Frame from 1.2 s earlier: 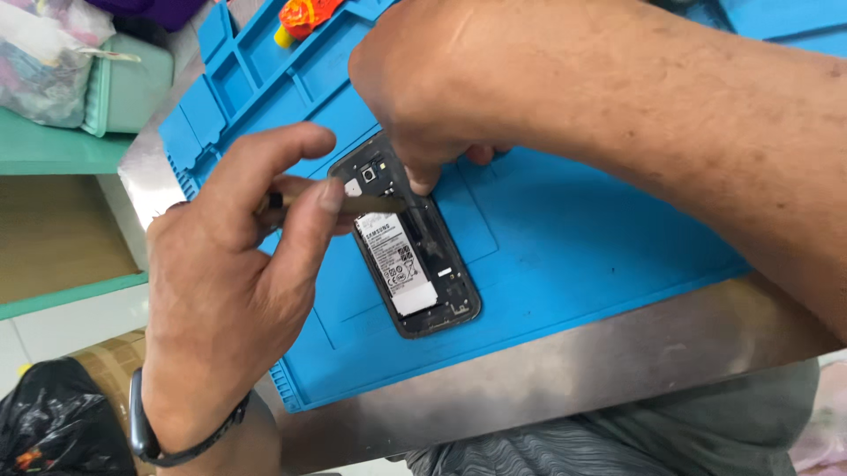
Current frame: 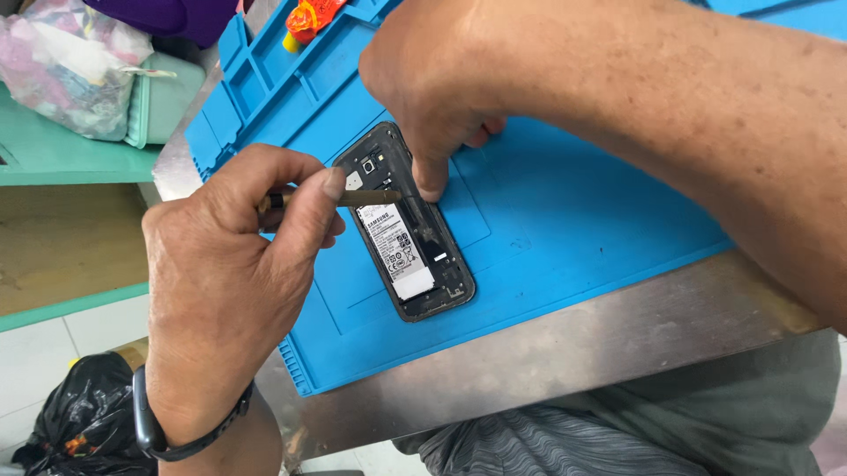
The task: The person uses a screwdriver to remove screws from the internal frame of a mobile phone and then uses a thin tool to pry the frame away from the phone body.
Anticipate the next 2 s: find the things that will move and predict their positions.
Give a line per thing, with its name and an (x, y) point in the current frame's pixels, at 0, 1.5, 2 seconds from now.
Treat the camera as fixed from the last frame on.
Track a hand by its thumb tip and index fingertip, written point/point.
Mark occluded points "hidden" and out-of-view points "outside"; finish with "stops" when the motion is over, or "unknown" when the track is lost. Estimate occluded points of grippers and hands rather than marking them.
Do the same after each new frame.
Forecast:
thin brown metal pry tool: (339, 198) (333, 214) (332, 215)
left hand: (332, 169)/(325, 198) (329, 210)/(315, 164) (325, 215)/(310, 163)
right hand: (432, 195)/(468, 145) (412, 171)/(425, 119) (414, 168)/(423, 119)

